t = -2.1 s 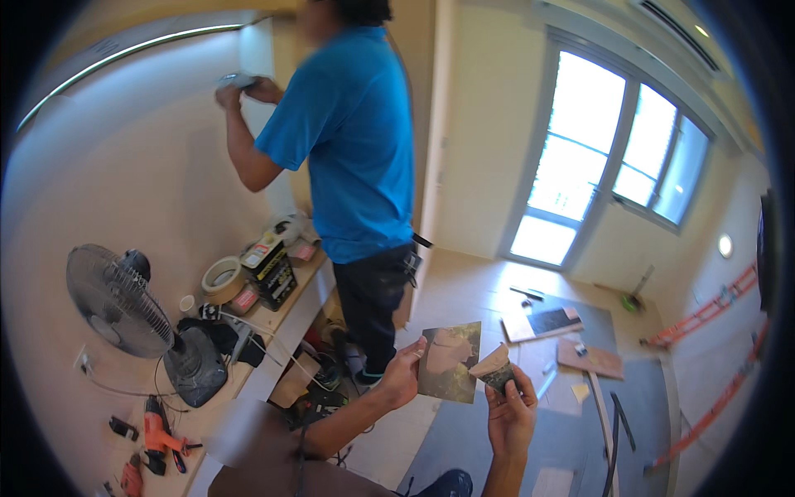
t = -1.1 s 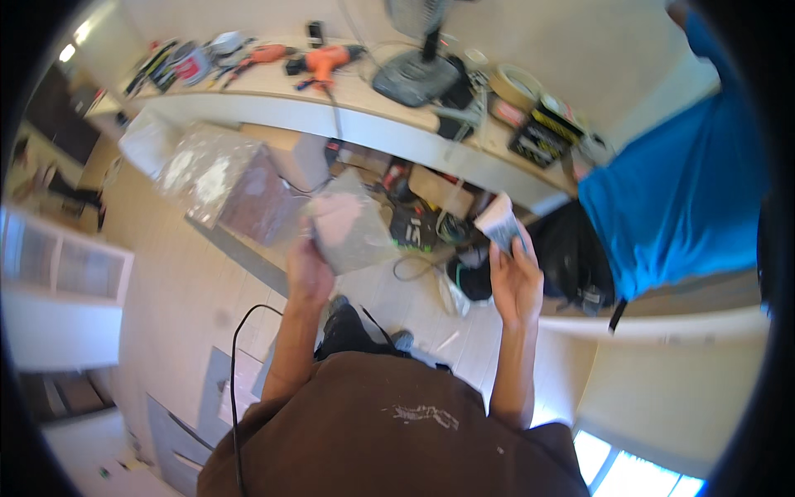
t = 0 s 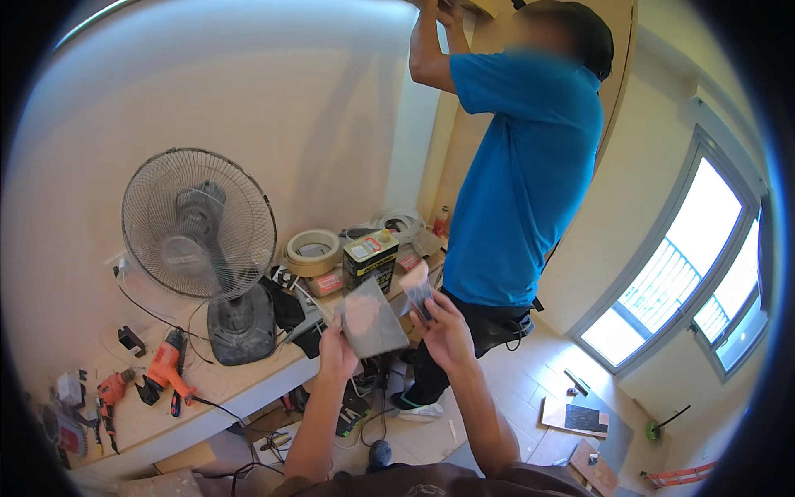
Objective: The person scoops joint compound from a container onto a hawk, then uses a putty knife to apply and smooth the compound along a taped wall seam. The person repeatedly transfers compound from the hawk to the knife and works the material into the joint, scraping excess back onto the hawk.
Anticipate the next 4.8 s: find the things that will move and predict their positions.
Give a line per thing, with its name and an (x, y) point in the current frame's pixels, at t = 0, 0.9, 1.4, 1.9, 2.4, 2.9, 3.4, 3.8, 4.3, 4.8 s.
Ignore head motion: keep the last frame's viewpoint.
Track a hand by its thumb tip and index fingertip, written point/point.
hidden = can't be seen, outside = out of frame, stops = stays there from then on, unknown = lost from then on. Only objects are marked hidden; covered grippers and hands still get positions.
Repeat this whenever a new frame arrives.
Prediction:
flat metal plate with pink filler (hawk): (371, 321) (380, 305) (366, 322) (364, 324) (366, 325) (364, 324) (360, 329) (360, 332) (363, 335) (362, 328)
small putty knife with dark handle: (419, 290) (361, 162) (351, 147) (358, 155) (360, 153) (362, 150) (367, 153) (385, 163) (398, 168) (401, 143)
left hand: (338, 313)/(352, 304) (355, 296)/(364, 289) (336, 311)/(352, 305) (337, 315)/(352, 304) (337, 315)/(353, 305) (333, 313)/(351, 306) (330, 317)/(351, 311) (330, 321)/(351, 314) (331, 325)/(350, 316) (328, 314)/(348, 306)
right hand: (432, 301)/(426, 287) (377, 176)/(376, 167) (367, 160)/(365, 153) (374, 166)/(372, 159) (378, 164)/(375, 157) (380, 162)/(377, 155) (380, 174)/(381, 161) (394, 185)/(399, 176) (416, 196)/(405, 187) (422, 170)/(411, 162)

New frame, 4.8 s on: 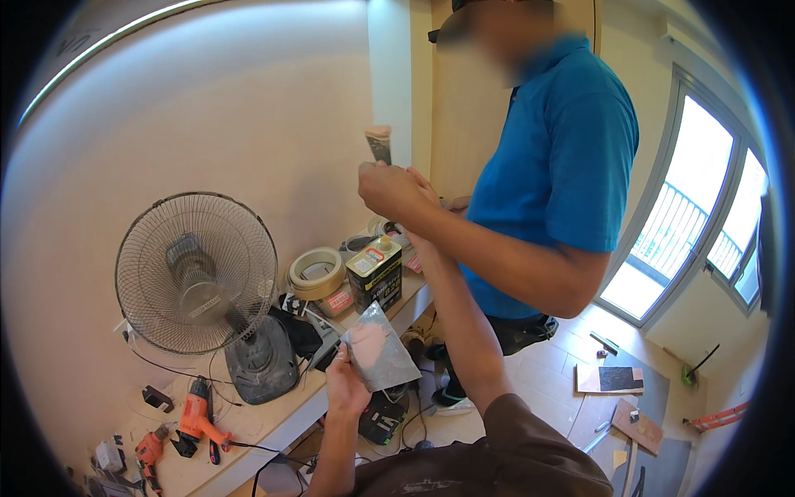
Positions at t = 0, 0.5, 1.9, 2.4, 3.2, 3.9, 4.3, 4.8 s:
flat metal plate with pink filler (hawk): (379, 349) (343, 290) (357, 149) (367, 164) (383, 167) (393, 167) (395, 165) (397, 162)
left hand: (341, 343)/(361, 329) (306, 292)/(315, 278) (324, 160)/(331, 153) (332, 171)/(342, 164) (345, 166)/(355, 162) (355, 164)/(365, 161) stops
right hand: (407, 170)/(394, 165) (439, 322)/(434, 316) (457, 404)/(453, 402) (451, 413)/(447, 410) (435, 409)/(432, 407) (437, 406)/(434, 404) stops

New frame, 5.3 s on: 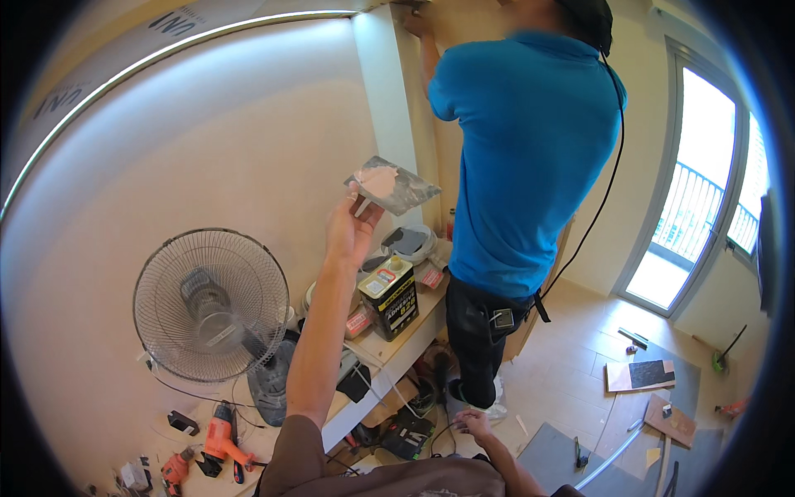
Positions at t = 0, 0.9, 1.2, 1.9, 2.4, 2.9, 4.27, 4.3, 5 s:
flat metal plate with pink filler (hawk): (391, 186) (401, 191) (402, 194) (399, 200) (403, 204) (387, 214) (396, 228) (395, 227) (384, 266)
left hand: (352, 186)/(363, 182) (361, 191)/(368, 184) (360, 192)/(371, 187) (360, 197)/(369, 193) (363, 203)/(373, 198) (345, 212)/(357, 206) (353, 226)/(364, 222) (352, 226)/(363, 222) (339, 264)/(347, 258)
right hand: (461, 416)/(457, 416) (457, 417)/(454, 417) (458, 418)/(455, 417) (455, 420)/(452, 420) (455, 422)/(452, 423) (450, 425)/(447, 425) (449, 432)/(446, 433) (448, 431)/(445, 432) (439, 454)/(437, 455)

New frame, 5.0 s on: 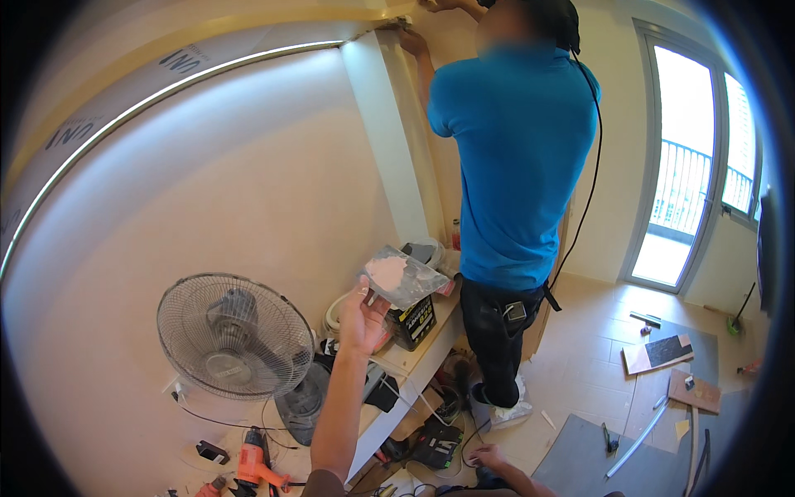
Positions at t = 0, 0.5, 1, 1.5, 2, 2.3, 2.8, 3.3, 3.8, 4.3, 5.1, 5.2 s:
flat metal plate with pink filler (hawk): (404, 277) (402, 285) (424, 257) (408, 268) (407, 265) (421, 262) (415, 264) (417, 265) (417, 262) (414, 275) (456, 299) (456, 311)
small putty knife with dark handle: hidden hidden hidden hidden hidden hidden hidden hidden hidden (443, 213) (499, 294) (493, 300)
left hand: (363, 280)/(369, 274) (366, 287)/(373, 281) (390, 264)/(394, 255) (378, 278)/(380, 272) (373, 274)/(375, 268) (388, 270)/(391, 264) (382, 272)/(386, 267) (384, 273)/(388, 268) (384, 272)/(388, 266) (385, 285)/(391, 277) (423, 305)/(432, 297) (425, 315)/(434, 306)
right hand: (471, 453)/(470, 454) (472, 454)/(471, 456) (497, 424)/(494, 428) (500, 420)/(497, 424) (493, 421)/(490, 425) (496, 422)/(492, 424) (491, 423)/(489, 426) (492, 423)/(489, 426) (492, 414)/(491, 418) (486, 366)/(481, 358) (503, 294)/(498, 285) (500, 297)/(494, 289)

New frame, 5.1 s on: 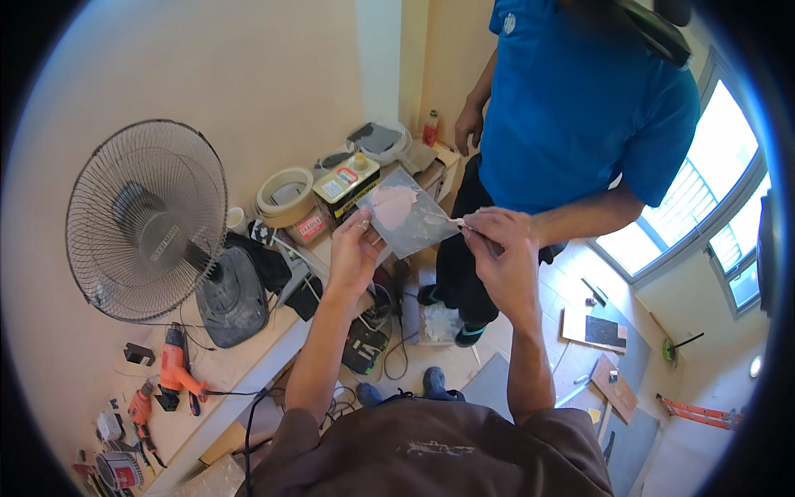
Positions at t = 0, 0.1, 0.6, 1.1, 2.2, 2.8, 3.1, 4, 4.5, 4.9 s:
flat metal plate with pink filler (hawk): (406, 214) (403, 228) (406, 278) (404, 259) (356, 154) outside outside hidden hidden hidden
small putty knife with dark handle: (463, 224) (454, 229) (426, 266) (443, 269) (443, 205) (425, 2) outside outside outside outside
left hand: (362, 211)/(376, 203) (363, 224)/(376, 214) (376, 262)/(390, 258) (375, 246)/(387, 242) (322, 128)/(338, 122) outside outside unknown
right hand: (472, 234)/(468, 219) (467, 237)/(461, 223) (444, 266)/(427, 248) (457, 276)/(444, 253) (460, 200)/(454, 212) outside outside outside outside outside

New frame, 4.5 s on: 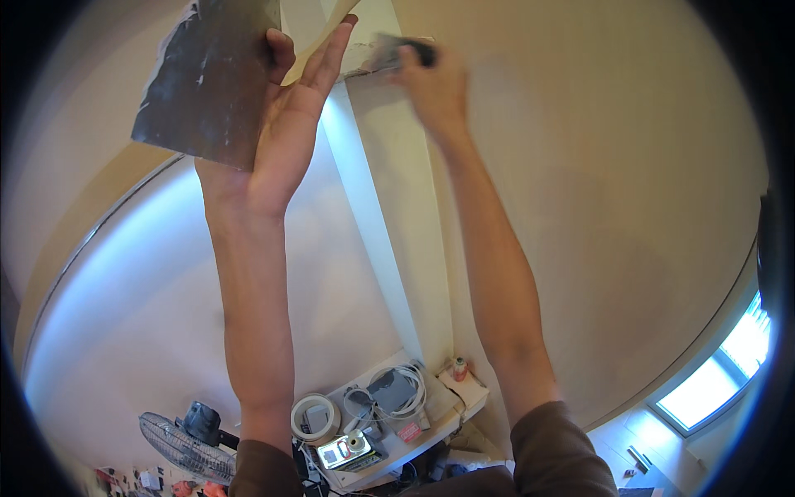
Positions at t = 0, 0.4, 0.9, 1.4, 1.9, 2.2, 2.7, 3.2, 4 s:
flat metal plate with pink filler (hawk): (209, 84) (200, 112) (171, 133) (212, 109) (219, 97) (236, 138) (225, 190) (209, 139) (219, 142)
small putty knife with dark handle: (400, 52) (452, 48) (401, 54) (447, 48) (449, 49) (455, 46) (425, 52) (452, 61) (448, 77)
long light wood veneer edge strip: (307, 53) (307, 60) (299, 63) (320, 47) (323, 47) (333, 51) (322, 49) stops
left hand: (214, 43)/(256, 43) (222, 62)/(255, 35) (209, 67)/(236, 39) (228, 44)/(272, 38) (232, 38)/(272, 36) (244, 54)/(283, 28) (222, 69)/(264, 44) (225, 57)/(263, 38) (237, 79)/(271, 61)
right hand: (403, 48)/(400, 46) (454, 47)/(449, 52) (401, 57)/(409, 58) (448, 46)/(446, 49) (442, 50)/(442, 43) (459, 45)/(459, 40) (427, 50)/(430, 52) (445, 68)/(446, 52) (435, 79)/(449, 53)

